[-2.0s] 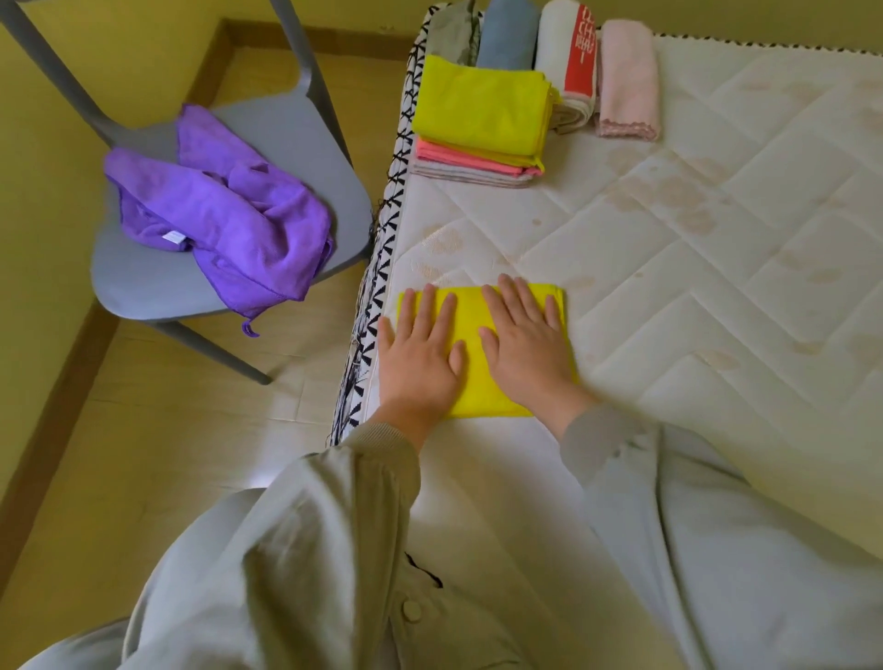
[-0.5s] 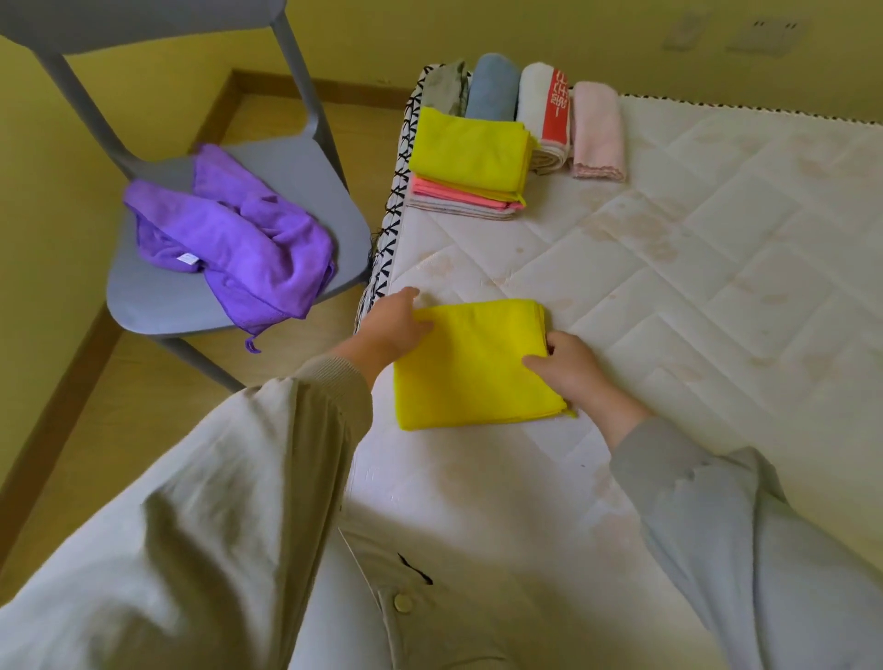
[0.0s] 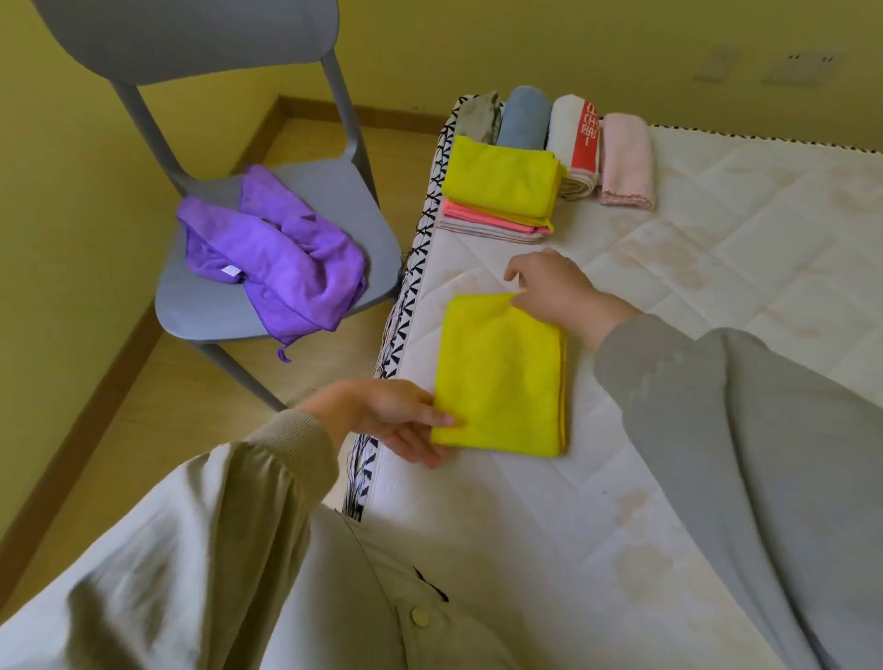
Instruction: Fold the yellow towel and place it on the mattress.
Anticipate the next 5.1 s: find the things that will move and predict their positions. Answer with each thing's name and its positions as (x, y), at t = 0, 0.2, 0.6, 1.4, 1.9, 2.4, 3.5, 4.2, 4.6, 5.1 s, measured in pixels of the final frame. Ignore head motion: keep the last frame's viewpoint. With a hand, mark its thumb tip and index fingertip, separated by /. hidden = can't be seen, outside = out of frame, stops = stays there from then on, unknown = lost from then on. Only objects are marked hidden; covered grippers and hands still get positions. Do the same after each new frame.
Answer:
yellow towel: (501, 373) (500, 374) (498, 374) (498, 373) (503, 391) (501, 402) (508, 414) (492, 415) stops
left hand: (455, 424)/(450, 436) (420, 374)/(420, 391) (454, 356)/(447, 352) (449, 361)/(452, 351) (442, 379)/(447, 375) (451, 360)/(430, 361) (495, 424)/(490, 376) (469, 408)/(438, 357) (431, 385)/(437, 355) (435, 380)/(452, 364)
right hand: (510, 298)/(507, 279) (538, 301)/(549, 297) (540, 351)/(554, 360) (540, 370)/(545, 356) (545, 382)/(530, 365) (533, 377)/(556, 369) (535, 386)/(545, 343) (524, 404)/(537, 363) (518, 407)/(535, 360) (517, 408)/(535, 360)

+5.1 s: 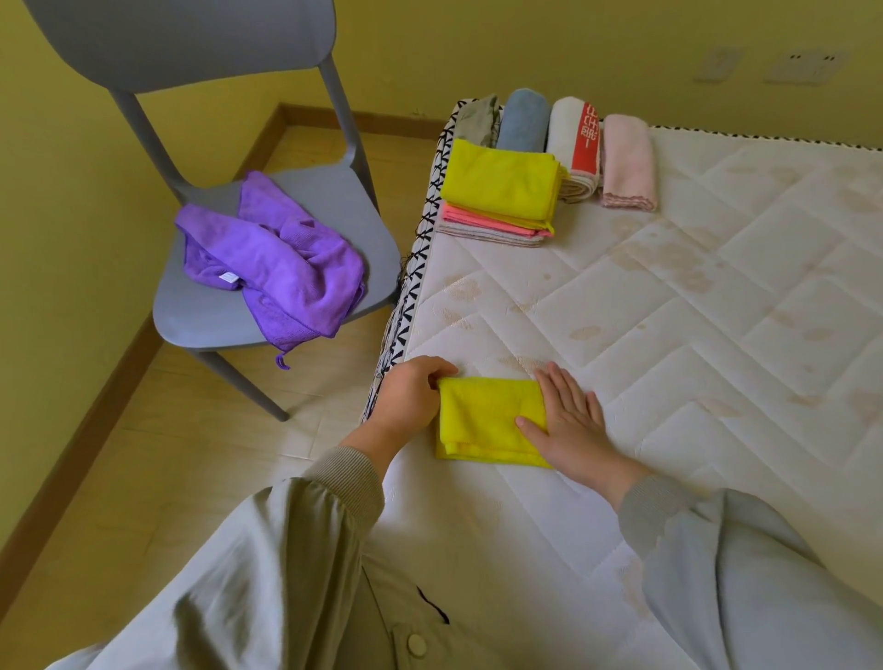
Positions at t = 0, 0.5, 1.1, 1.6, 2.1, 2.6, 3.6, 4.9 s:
yellow towel: (494, 420) (492, 418) (494, 420) (489, 423) (493, 421) (451, 366) (499, 114) (482, 162)
left hand: (435, 386)/(453, 369) (453, 386)/(466, 375) (435, 371)/(447, 371) (459, 380)/(430, 371) (467, 393)/(464, 375) (404, 328)/(400, 335) (461, 310)/(457, 282) (460, 301)/(453, 272)
right hand: (519, 414)/(538, 365) (519, 412)/(537, 365) (518, 412)/(536, 366) (516, 413)/(536, 365) (509, 404)/(525, 374) (483, 328)/(470, 340) (523, 149)/(524, 145) (473, 182)/(477, 162)

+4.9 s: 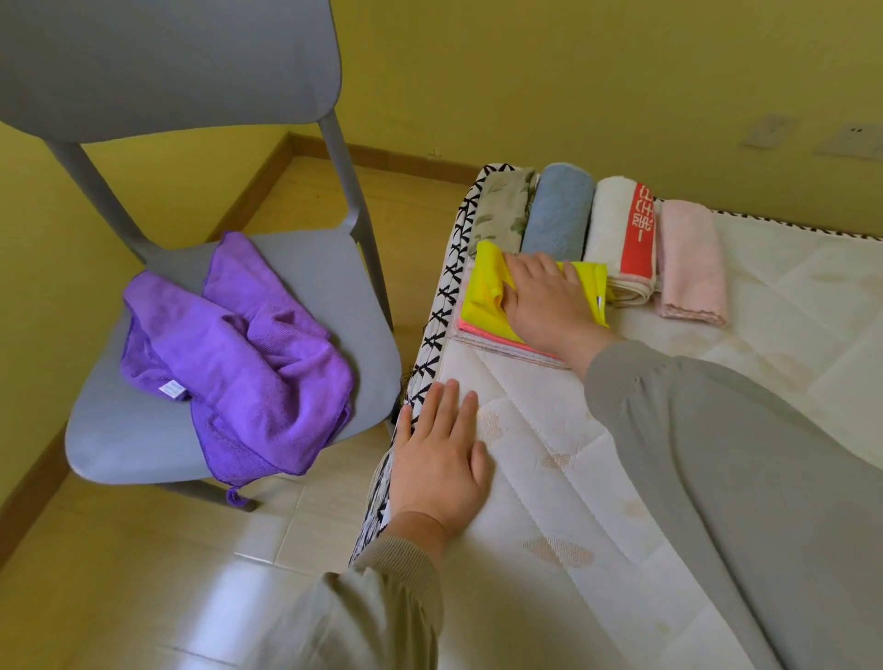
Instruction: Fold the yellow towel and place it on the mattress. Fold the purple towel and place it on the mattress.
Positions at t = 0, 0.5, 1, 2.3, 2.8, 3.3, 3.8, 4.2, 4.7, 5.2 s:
yellow towel: (524, 290) (515, 276) (429, 365) stops
purple towel: (221, 362) (221, 362) (225, 359) (23, 174) outside hidden hidden hidden hidden hidden
left hand: (475, 441)/(468, 393) (484, 441)/(474, 384) (269, 459)/(264, 402) outside unknown
right hand: (501, 281)/(507, 252) (508, 273)/(523, 227) (338, 401)/(336, 348) outside unknown

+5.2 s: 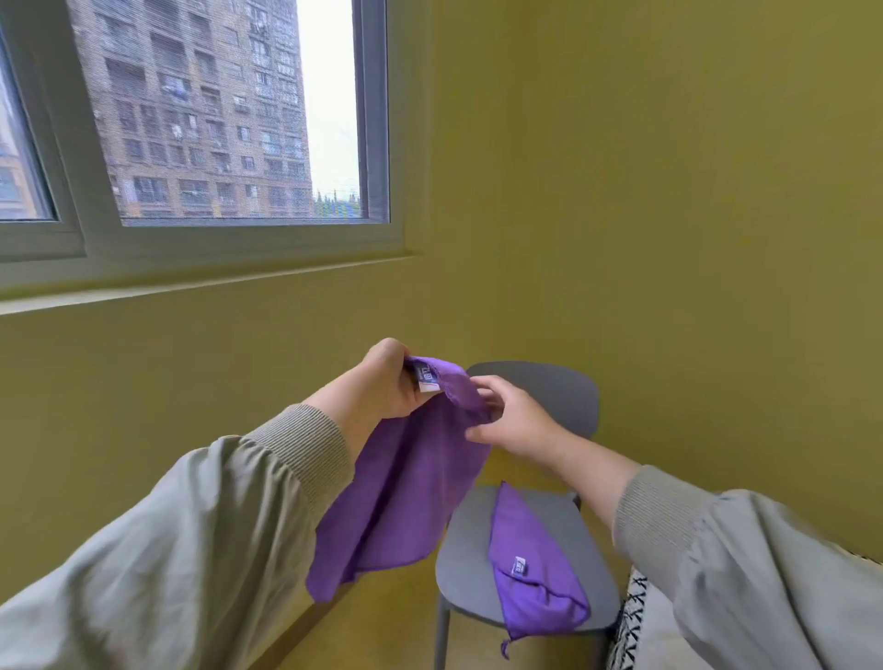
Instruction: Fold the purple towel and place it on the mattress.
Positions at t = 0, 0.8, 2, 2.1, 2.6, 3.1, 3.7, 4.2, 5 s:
purple towel: (407, 472) (494, 500) (492, 496) (486, 492) (460, 468) (475, 453) (662, 602) outside outside
left hand: (408, 366)/(431, 367) (444, 406)/(451, 387) (464, 332)/(455, 362) (458, 324)/(436, 357) (405, 305)/(394, 336) (358, 329)/(369, 350) (562, 437)/(572, 452) (627, 555)/(627, 570) (614, 588)/(628, 589)
right hand: (469, 435)/(462, 389) (461, 341)/(456, 360) (479, 340)/(480, 372) (476, 348)/(487, 375) (518, 402)/(520, 402) (556, 346)/(571, 343) (719, 458)/(731, 458) (825, 595)/(825, 607) (787, 587)/(772, 600)

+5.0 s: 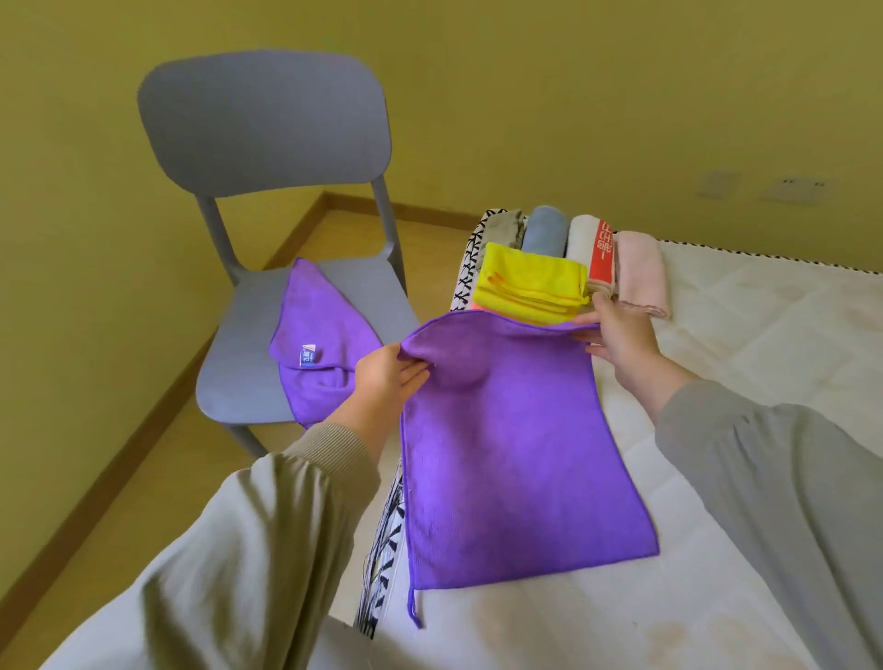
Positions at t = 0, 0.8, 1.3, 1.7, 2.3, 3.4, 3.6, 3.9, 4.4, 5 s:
purple towel: (517, 449) (516, 475) (518, 494) (518, 498) stops
left hand: (401, 355)/(416, 352) (434, 424)/(426, 427) (419, 505)/(417, 503) (426, 530)/(428, 538) (424, 523)/(406, 479) (487, 479)/(474, 440) (483, 478)/(470, 439) (473, 472)/(455, 429) (479, 492)/(462, 453) (465, 510)/(448, 458)
right hand: (590, 297)/(574, 315) (597, 428)/(597, 429) (622, 453)/(623, 475) (653, 514)/(668, 542) (641, 521)/(639, 520) (517, 431)/(518, 407) (543, 455)/(548, 423) (514, 472)/(516, 434) (534, 469)/(536, 428) (578, 459)/(610, 429)

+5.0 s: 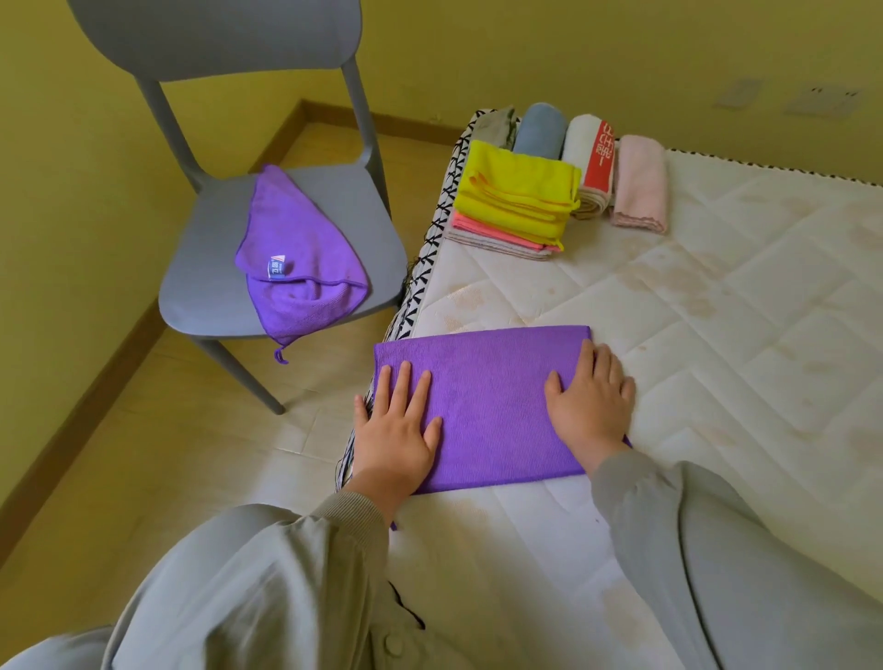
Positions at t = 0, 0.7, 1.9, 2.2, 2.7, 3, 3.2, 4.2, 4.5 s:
purple towel: (494, 407) (469, 402) outside hidden hidden hidden hidden hidden outside
left hand: (437, 415)/(424, 367) (403, 324)/(394, 271) unknown
right hand: (556, 370)/(591, 341) (456, 298)/(481, 317) unknown

